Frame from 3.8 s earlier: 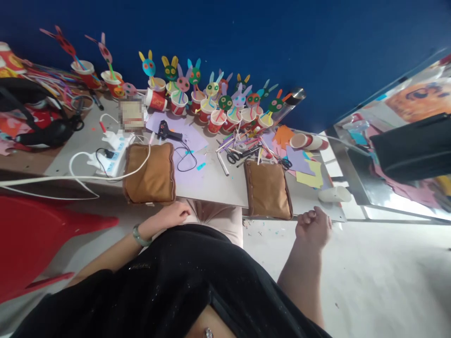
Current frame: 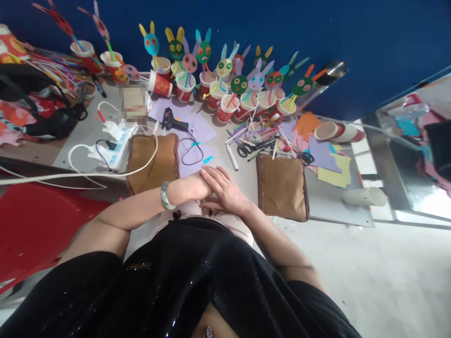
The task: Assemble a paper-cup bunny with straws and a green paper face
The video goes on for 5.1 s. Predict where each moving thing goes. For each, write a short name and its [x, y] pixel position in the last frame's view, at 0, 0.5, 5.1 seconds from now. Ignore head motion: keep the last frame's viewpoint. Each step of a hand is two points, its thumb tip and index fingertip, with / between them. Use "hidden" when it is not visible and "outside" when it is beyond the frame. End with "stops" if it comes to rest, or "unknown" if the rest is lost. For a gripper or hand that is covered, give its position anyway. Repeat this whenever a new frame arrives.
white marker pen: [232, 157] [222, 156] [205, 145]
left hand: [216, 187]/[223, 186] [202, 184]/[199, 191] [232, 212]/[229, 203]
right hand: [201, 203]/[199, 173] [225, 165]/[227, 168] [202, 159]/[207, 166]

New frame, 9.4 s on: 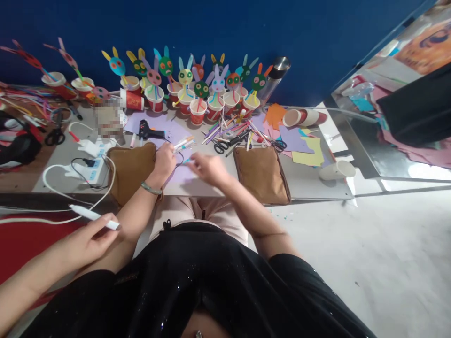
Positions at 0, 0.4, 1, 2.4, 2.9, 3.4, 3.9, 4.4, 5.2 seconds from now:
bunch of white markers with colored ends: [180, 146] [176, 145] [175, 146] [175, 143] [178, 143] [193, 155] [197, 162] [197, 166] [207, 160]
left hand: [174, 159]/[169, 160] [181, 148]/[173, 148] [180, 152]/[180, 145] [181, 155]/[183, 145] [182, 156]/[186, 145] [197, 169]/[201, 167] [206, 180]/[202, 182] [207, 184]/[204, 174] [190, 152]/[210, 170]
right hand: [187, 164]/[189, 161] [241, 139]/[237, 140] [240, 138]/[236, 136] [226, 151]/[221, 148] [227, 145]/[225, 144] [190, 158]/[184, 156] [187, 163]/[180, 165] [185, 171]/[179, 172] [202, 142]/[201, 151]

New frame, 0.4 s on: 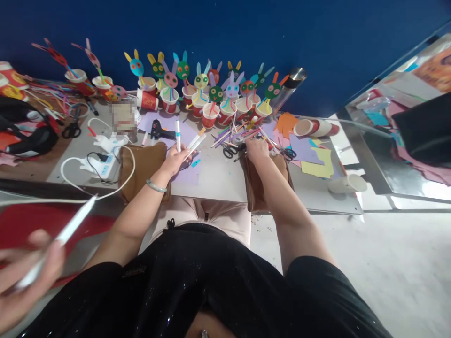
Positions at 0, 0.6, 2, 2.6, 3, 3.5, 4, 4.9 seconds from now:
bunch of white markers with colored ends: [186, 146] [185, 147] [186, 145] [189, 145] [204, 157] [208, 165] [208, 168] [217, 163]
left hand: [191, 150]/[184, 149] [190, 154]/[191, 147] [192, 156]/[194, 146] [193, 158]/[197, 147] [208, 171]/[211, 169] [216, 183]/[211, 185] [216, 187]/[214, 177] [202, 154]/[220, 173]
right hand: [250, 145]/[246, 145] [250, 144]/[246, 142] [235, 156]/[230, 153] [236, 149]/[234, 148] [203, 160]/[195, 158] [199, 165]/[191, 166] [197, 173]/[190, 173] [214, 145]/[211, 154]

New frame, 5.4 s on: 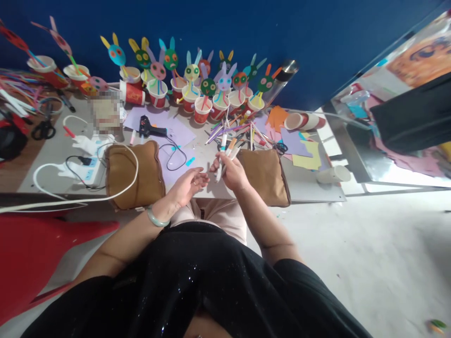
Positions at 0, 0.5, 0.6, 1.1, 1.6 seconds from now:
bunch of white markers with colored ends: [225, 155] [289, 139] [290, 141] [265, 131] [264, 136]
left hand: [199, 169]/[203, 170] [174, 183]/[170, 170] [175, 185]/[170, 172] [178, 185]/[173, 173] [185, 173]/[188, 167]
right hand: [219, 150]/[217, 156] [277, 146]/[283, 143] [280, 149]/[284, 146] [262, 138]/[266, 135] [262, 143]/[266, 137]

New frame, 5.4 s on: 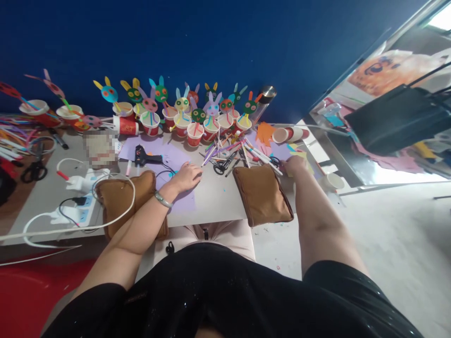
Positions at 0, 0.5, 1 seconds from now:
right hand: [279, 158]/[290, 162] [280, 161]/[285, 165] [276, 152]/[279, 152]

